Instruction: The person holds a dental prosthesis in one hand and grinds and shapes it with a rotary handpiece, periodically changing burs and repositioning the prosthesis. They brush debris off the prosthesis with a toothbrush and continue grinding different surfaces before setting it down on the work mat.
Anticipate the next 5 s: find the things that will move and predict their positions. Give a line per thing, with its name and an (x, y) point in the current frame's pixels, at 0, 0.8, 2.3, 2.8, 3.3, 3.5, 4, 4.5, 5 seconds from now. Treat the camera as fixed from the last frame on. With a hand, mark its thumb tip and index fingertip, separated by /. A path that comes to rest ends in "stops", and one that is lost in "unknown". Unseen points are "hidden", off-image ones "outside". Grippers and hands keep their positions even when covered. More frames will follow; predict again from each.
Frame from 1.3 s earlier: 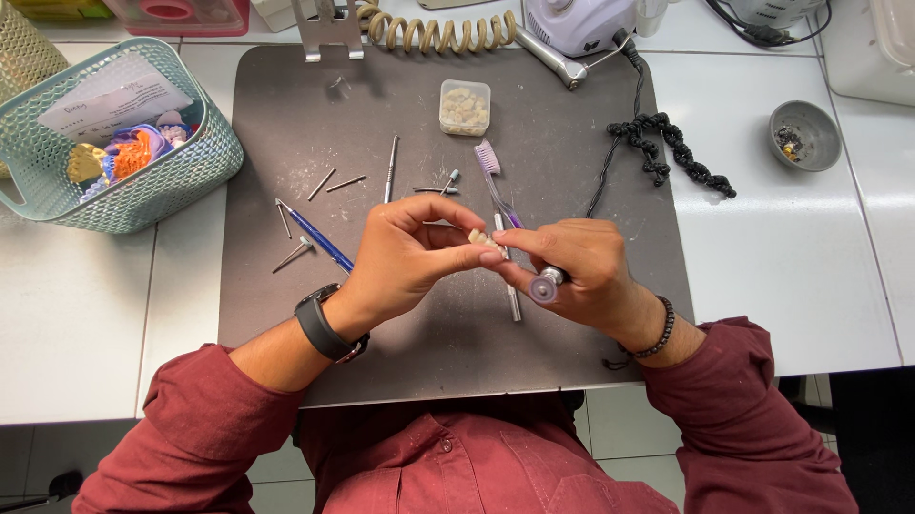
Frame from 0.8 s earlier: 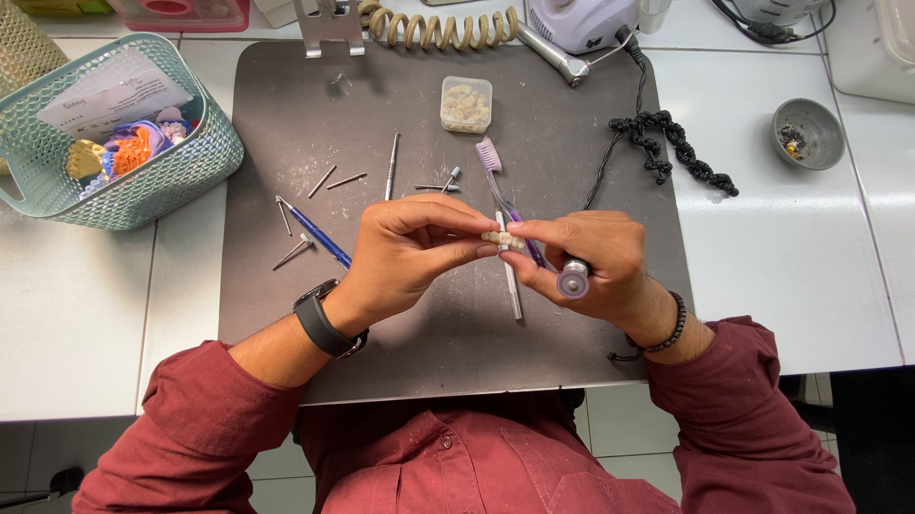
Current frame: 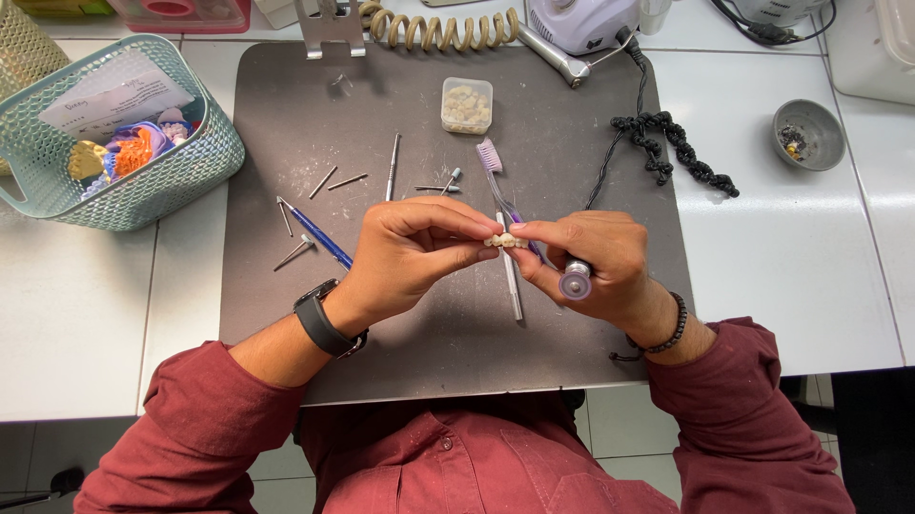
dental prosthesis: (505, 241) (504, 241) hidden (476, 234) stops
black rotary handpiece: (578, 267) (574, 266) (622, 147) (544, 186) (540, 159) (552, 153) (622, 97) (561, 125) (555, 124)
cutting disc bur: (575, 286) (570, 282) (642, 72) (492, 102) hidden hidden hidden hidden (308, 141)
left hand: (483, 251)/(489, 234) (485, 250)/(491, 237) (692, 182)/(673, 197) (502, 127)/(541, 107) (311, 145)/(310, 151) (318, 132)/(331, 121) (326, 117)/(305, 127) (323, 173)/(313, 168) (305, 189)/(285, 185)
right hand: (513, 253)/(517, 231) (510, 252)/(515, 229) (574, 193)/(579, 183) (520, 239)/(538, 244) (519, 212)/(546, 223) (528, 200)/(555, 212) (577, 137)/(581, 147) (533, 162)/(543, 169) (526, 163)/(538, 169)

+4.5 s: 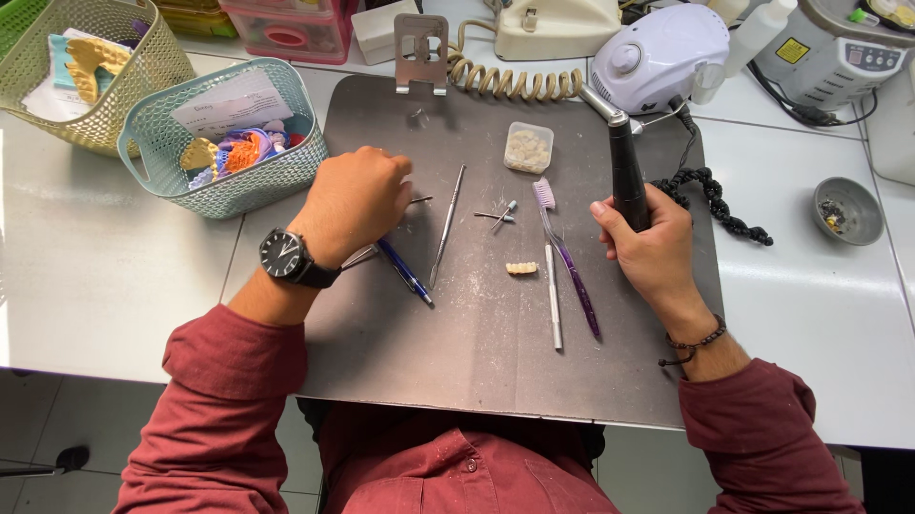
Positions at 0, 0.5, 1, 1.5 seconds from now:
black rotary handpiece: (626, 174) (621, 172) (613, 178) (595, 200)
left hand: (402, 192)/(394, 187) (380, 205)/(364, 199) (361, 207)/(361, 200) (441, 194)/(460, 153)
right hand: (595, 204)/(603, 212) (589, 204)/(598, 212) (586, 211)/(597, 215) (574, 224)/(591, 221)

